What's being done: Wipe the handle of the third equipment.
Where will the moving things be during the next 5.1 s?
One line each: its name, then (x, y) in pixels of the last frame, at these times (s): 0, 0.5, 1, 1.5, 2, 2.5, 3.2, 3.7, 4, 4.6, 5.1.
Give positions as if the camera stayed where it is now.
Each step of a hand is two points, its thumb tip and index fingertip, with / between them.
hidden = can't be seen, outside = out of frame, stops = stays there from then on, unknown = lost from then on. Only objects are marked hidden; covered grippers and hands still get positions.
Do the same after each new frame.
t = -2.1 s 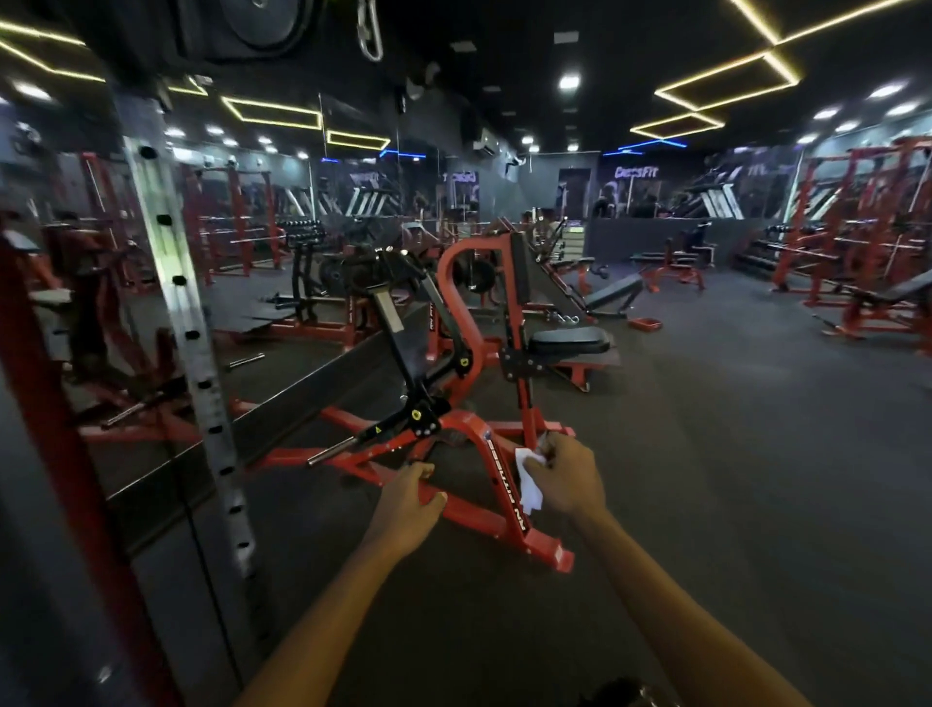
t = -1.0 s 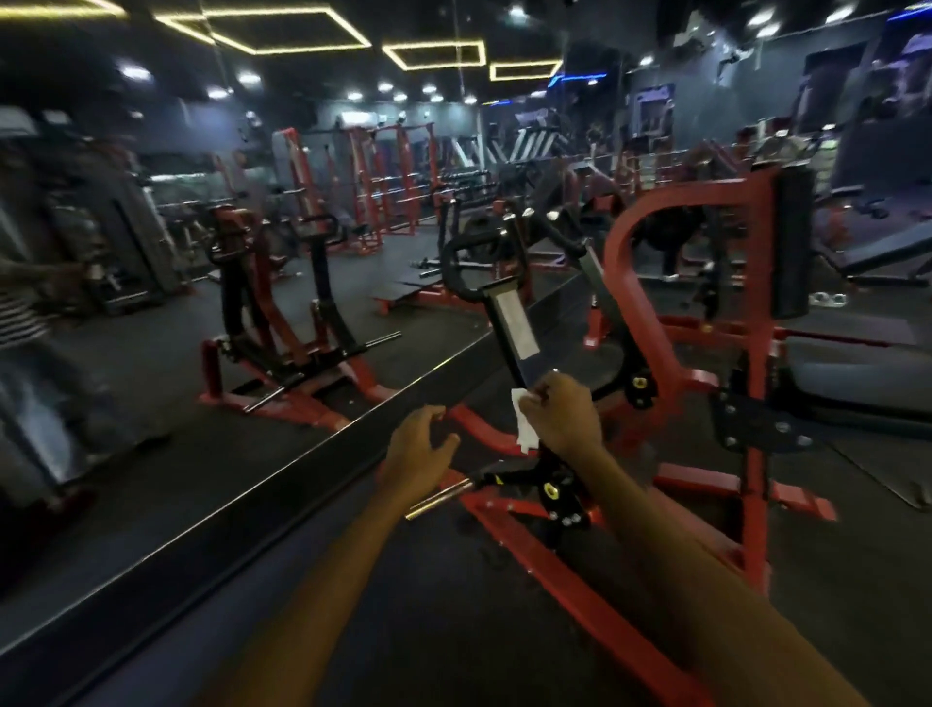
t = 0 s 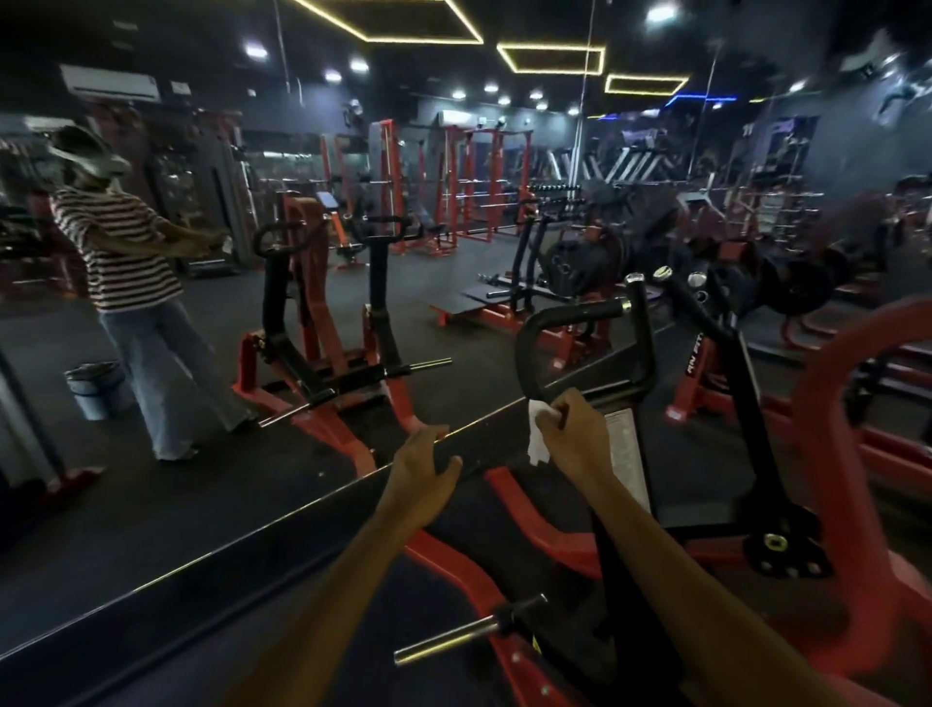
small white wipe: (539, 431) (682, 363) (640, 373) (641, 372) (654, 357) (650, 351) (637, 301) (634, 283) (638, 290) (649, 322) (656, 349)
left hand: (461, 455)/(454, 427) (624, 397)/(609, 370) (627, 404)/(605, 392) (625, 399)/(602, 382) (626, 398)/(602, 379) (625, 399)/(602, 379) (627, 399)/(602, 379) (630, 391)/(606, 374) (625, 395)/(600, 378) stops
right hand: (550, 406)/(558, 414) (687, 350)/(694, 352) (645, 390)/(631, 376) (654, 390)/(642, 379) (655, 358)/(656, 357) (652, 356)/(651, 351) (639, 304)/(638, 299) (642, 286)/(635, 278) (646, 295)/(637, 287) (655, 329)/(651, 325) (660, 353)/(655, 354)

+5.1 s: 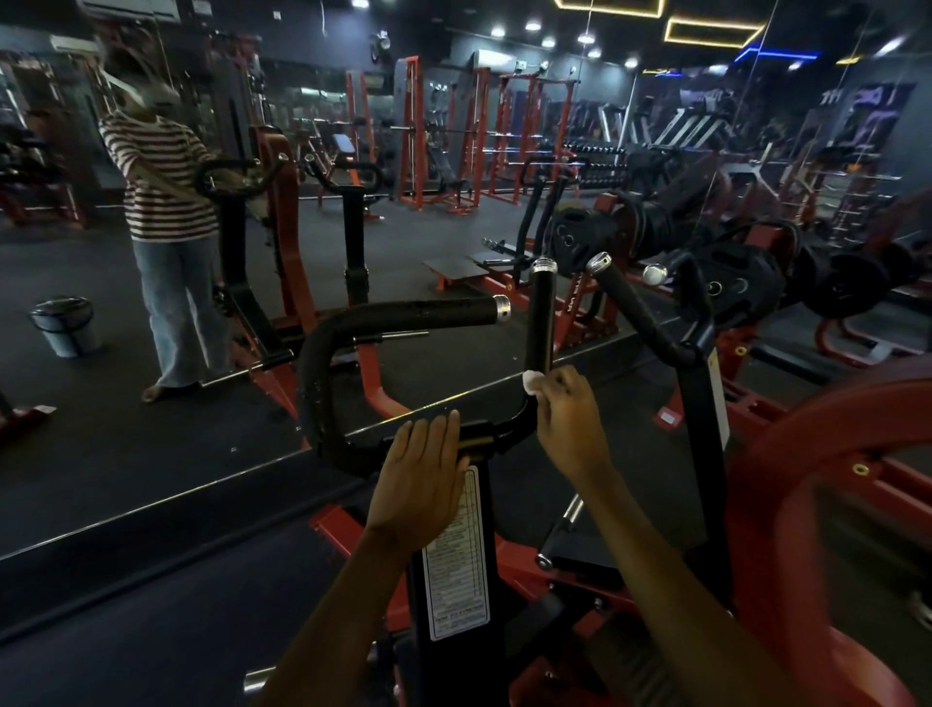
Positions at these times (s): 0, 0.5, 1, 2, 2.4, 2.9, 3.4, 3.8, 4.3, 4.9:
small white wipe: (532, 382) (500, 425) (582, 324) (560, 317) (558, 356) (552, 400) (517, 449) (515, 460) (578, 295) (561, 305)
right hand: (532, 390)/(533, 387) (497, 434)/(495, 429) (587, 317)/(588, 305) (562, 322)/(559, 315) (559, 361)/(556, 354) (551, 401)/(552, 401) (517, 454)/(524, 443) (520, 448)/(528, 456) (588, 292)/(584, 283) (561, 315)/(560, 309)

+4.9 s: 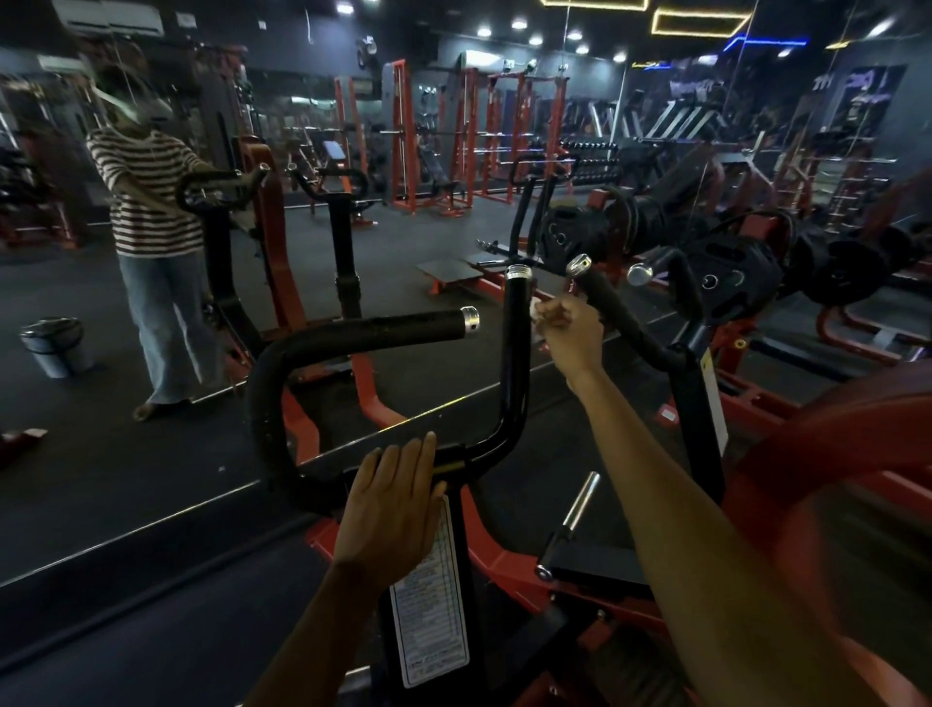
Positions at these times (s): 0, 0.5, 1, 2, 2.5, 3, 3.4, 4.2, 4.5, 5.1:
small white wipe: (537, 313) (534, 392) (506, 465) hidden hidden hidden hidden hidden hidden hidden
right hand: (538, 325)/(536, 318) (531, 397)/(536, 404) (502, 473)/(510, 466) (474, 439)/(466, 435) (500, 373)/(497, 374) (515, 323)/(507, 314) (501, 285)/(490, 275) (511, 354)/(500, 346) (497, 391)/(488, 384) (482, 444)/(464, 437)

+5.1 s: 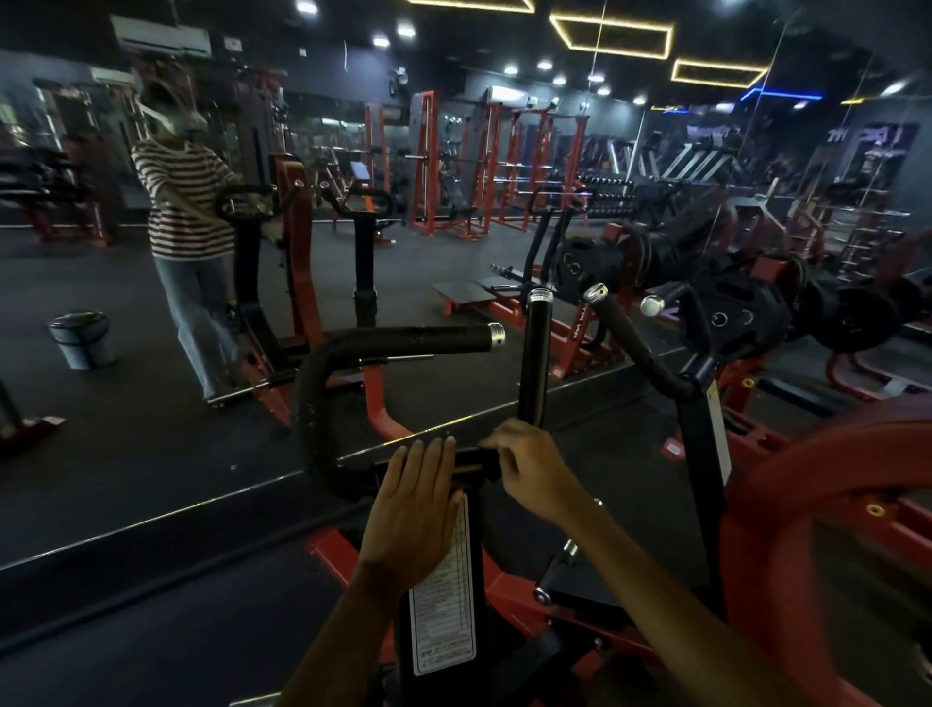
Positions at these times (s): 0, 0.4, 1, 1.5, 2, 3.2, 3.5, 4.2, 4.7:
small white wipe: hidden (504, 418) (479, 324) (420, 321) (483, 321) (421, 367) (448, 365) (473, 372) (468, 309)
left hand: (452, 481)/(437, 447) (451, 523)/(437, 465) (447, 533)/(433, 476) (447, 527)/(434, 476) (445, 528)/(432, 476) stops
right hand: (499, 447)/(482, 440) (506, 419)/(496, 406) (471, 338)/(472, 323) (411, 343)/(413, 326) (481, 332)/(484, 316) (420, 365)/(422, 372) (448, 357)/(458, 367) (479, 363)/(490, 362) (470, 310)/(471, 318)

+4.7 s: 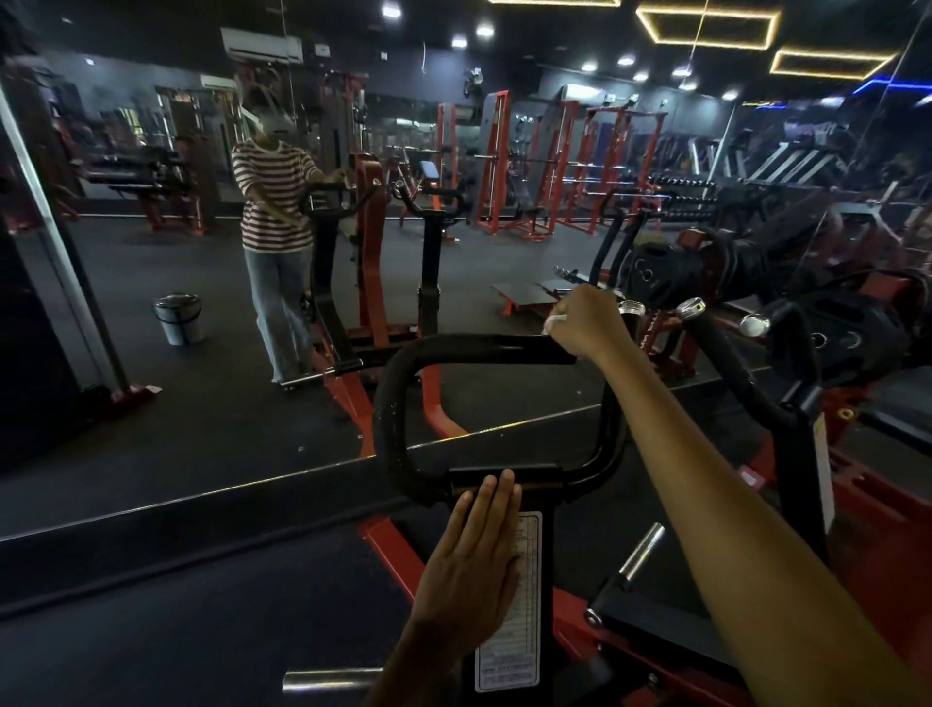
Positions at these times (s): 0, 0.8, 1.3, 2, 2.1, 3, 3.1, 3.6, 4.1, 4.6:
small white wipe: (553, 321) (558, 329) (483, 337) (499, 332) (502, 330) (475, 315) (432, 313) (459, 348) (491, 388) (443, 378)
left hand: (518, 554)/(505, 490) (517, 558)/(507, 492) (412, 442)/(384, 385) (408, 446)/(386, 386) stops
right hand: (556, 322)/(556, 330) (565, 335)/(543, 330) (488, 339)/(478, 308) (491, 360)/(495, 333) (492, 349)/(495, 329) (468, 320)/(468, 319) (428, 318)/(431, 313) (490, 326)/(484, 329) (504, 388)/(507, 378) (442, 370)/(442, 367)

